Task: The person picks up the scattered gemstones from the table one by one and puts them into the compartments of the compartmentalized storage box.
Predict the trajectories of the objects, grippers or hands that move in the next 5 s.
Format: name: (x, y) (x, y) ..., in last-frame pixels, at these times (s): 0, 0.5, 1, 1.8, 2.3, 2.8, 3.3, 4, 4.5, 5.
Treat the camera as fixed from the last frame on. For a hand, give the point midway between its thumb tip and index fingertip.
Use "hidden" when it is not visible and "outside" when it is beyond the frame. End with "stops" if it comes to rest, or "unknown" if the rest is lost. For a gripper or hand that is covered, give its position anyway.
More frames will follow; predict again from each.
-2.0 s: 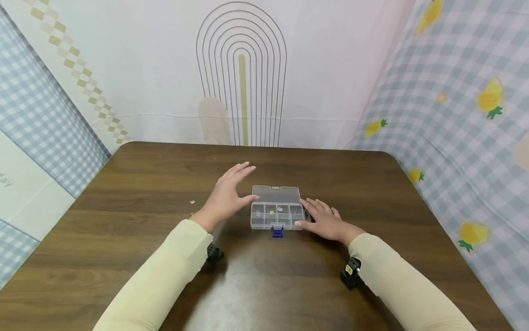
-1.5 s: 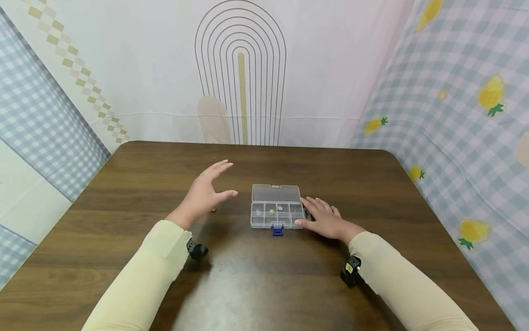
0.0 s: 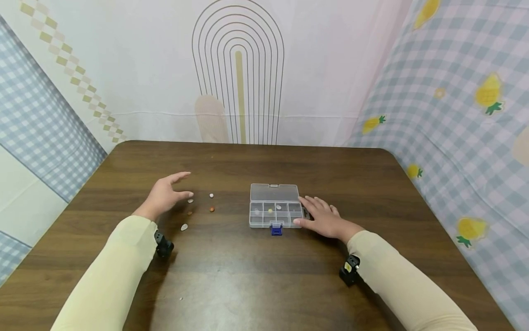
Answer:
left hand: (193, 183) (192, 191) (194, 194) (197, 199) (196, 199) (196, 200) (196, 200) (194, 181) (207, 177) (227, 178)

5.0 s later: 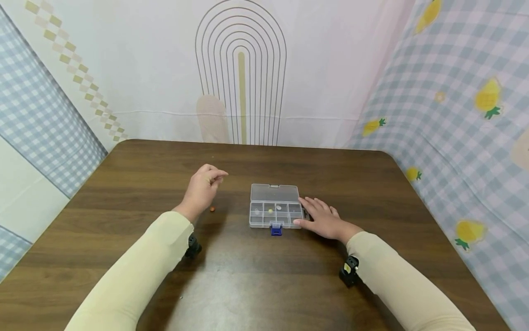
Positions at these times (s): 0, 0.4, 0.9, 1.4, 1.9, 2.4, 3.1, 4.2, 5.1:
left hand: (227, 177) (242, 178) (259, 181) (272, 185) (288, 191) (295, 199) (299, 203) unknown

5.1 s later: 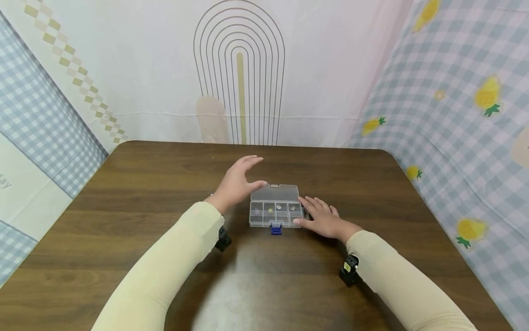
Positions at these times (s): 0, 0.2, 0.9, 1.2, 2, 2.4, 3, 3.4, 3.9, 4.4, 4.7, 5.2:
left hand: (266, 171) (257, 167) (225, 172) (218, 178) (198, 192) (195, 200) (194, 206) (195, 209) stops

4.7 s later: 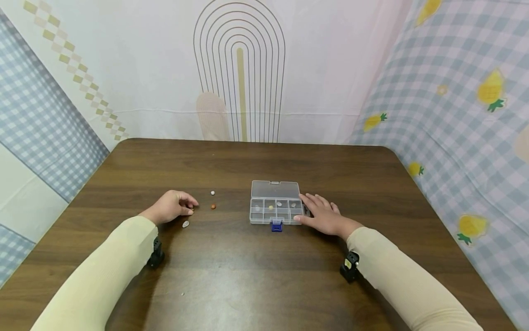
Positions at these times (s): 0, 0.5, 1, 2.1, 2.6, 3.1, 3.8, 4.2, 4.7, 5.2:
small amber gemstone: (192, 210) hidden hidden hidden hidden hidden hidden hidden hidden (254, 212)
left hand: (198, 210) (197, 208) (195, 193) (218, 188) (234, 192) (250, 200) (256, 204) (259, 206) (264, 210) (258, 205)

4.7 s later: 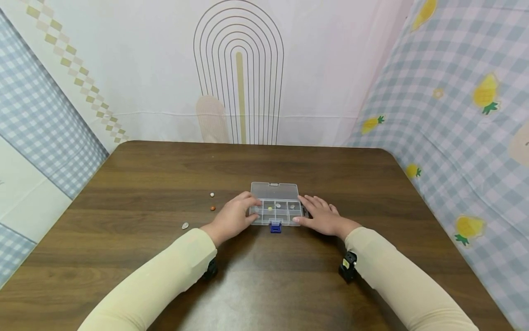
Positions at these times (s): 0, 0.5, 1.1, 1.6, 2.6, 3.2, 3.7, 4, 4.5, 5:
left hand: (263, 211) (257, 206) (229, 201) (213, 202) (191, 213) (191, 220) (191, 223) stops

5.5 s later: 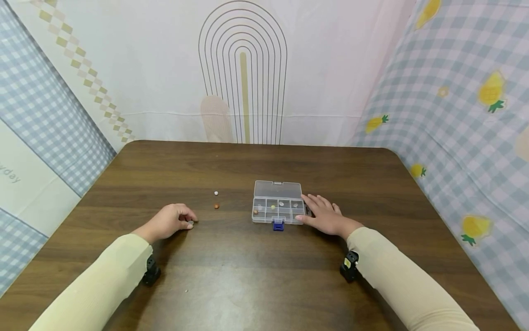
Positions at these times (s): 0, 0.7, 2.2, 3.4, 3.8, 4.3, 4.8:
oval whitish gemstone: (191, 222) (196, 210) hidden hidden hidden hidden hidden
left hand: (197, 223) (203, 211) (241, 192) (273, 204) (276, 206) (278, 207) (278, 203)

